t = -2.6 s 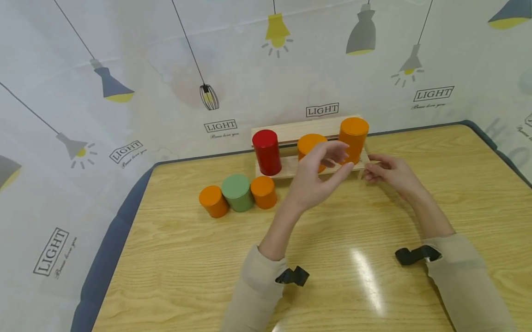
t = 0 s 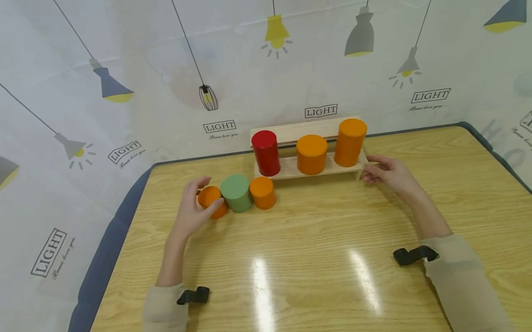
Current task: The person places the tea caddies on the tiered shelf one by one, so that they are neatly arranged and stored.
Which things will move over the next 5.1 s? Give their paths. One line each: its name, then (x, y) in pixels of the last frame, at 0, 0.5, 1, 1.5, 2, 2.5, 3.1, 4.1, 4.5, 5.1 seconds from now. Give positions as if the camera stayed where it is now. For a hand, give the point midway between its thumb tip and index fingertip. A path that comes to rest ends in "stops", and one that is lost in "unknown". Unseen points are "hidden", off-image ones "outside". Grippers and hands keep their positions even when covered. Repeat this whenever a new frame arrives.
small orange tea caddy: (213, 202) (213, 201) (212, 201) (202, 192) (199, 188) (203, 173) (217, 148) (250, 110) (262, 108) (263, 117)
left hand: (220, 188) (216, 194) (216, 194) (205, 185) (201, 181) (205, 168) (218, 142) (253, 107) (264, 105) (266, 113)

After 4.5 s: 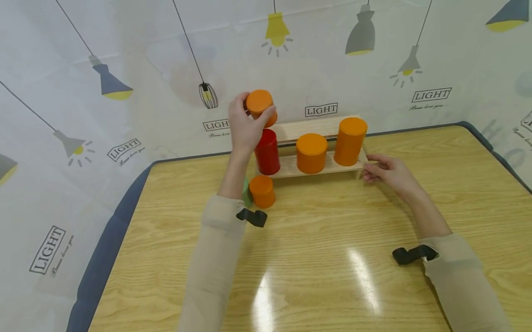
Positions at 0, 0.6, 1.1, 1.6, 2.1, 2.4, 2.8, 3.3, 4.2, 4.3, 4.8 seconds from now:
small orange tea caddy: (262, 107) (263, 115) stops
left hand: (264, 104) (266, 112) (266, 115) (266, 116) (259, 109) (251, 109) (248, 123) (242, 148) (241, 177) (241, 179) (240, 184)

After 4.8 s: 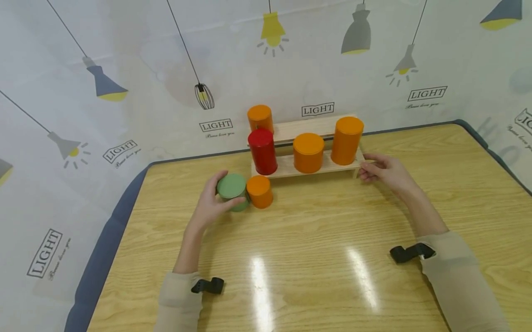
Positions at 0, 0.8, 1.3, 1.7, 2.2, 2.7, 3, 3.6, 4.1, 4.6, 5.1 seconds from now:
green tea caddy: (234, 192) (226, 187) (221, 177) (229, 174) (248, 167) (267, 151) (274, 139) (295, 119) (298, 115) (302, 112) (306, 111)
left hand: (237, 184) (226, 177) (219, 168) (226, 163) (243, 156) (264, 141) (272, 131) (295, 110) (300, 107) (304, 103) (307, 102)

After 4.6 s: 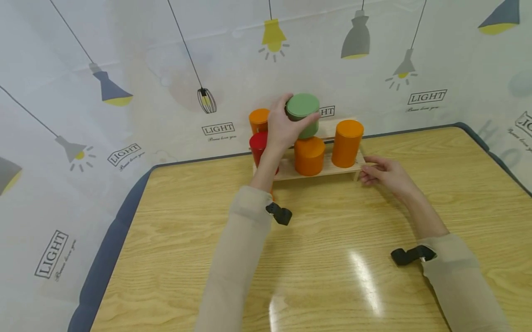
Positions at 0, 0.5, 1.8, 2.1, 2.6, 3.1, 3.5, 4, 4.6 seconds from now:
left hand: (305, 107) (307, 106) (304, 108) (304, 105) (309, 110) (310, 125) (305, 145) (293, 163) (276, 175)

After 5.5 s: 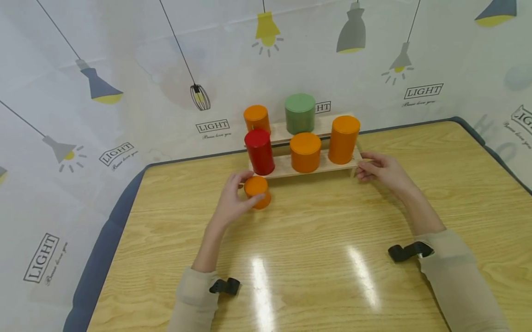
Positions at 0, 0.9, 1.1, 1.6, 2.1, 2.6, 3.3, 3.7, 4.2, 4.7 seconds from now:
small orange tea caddy: (258, 192) (258, 195) (259, 194) (261, 188) (275, 182) (290, 168) (316, 124) (328, 110) (335, 100) (336, 97)
left hand: (260, 184) (261, 190) (262, 187) (261, 180) (275, 175) (291, 163) (318, 120) (327, 105) (334, 96) (335, 94)

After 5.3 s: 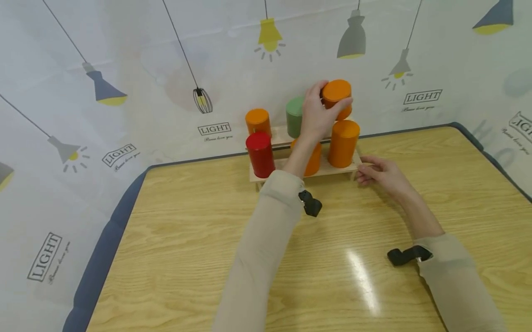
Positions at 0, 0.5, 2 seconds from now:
small orange tea caddy: (338, 99) (342, 103) (344, 109)

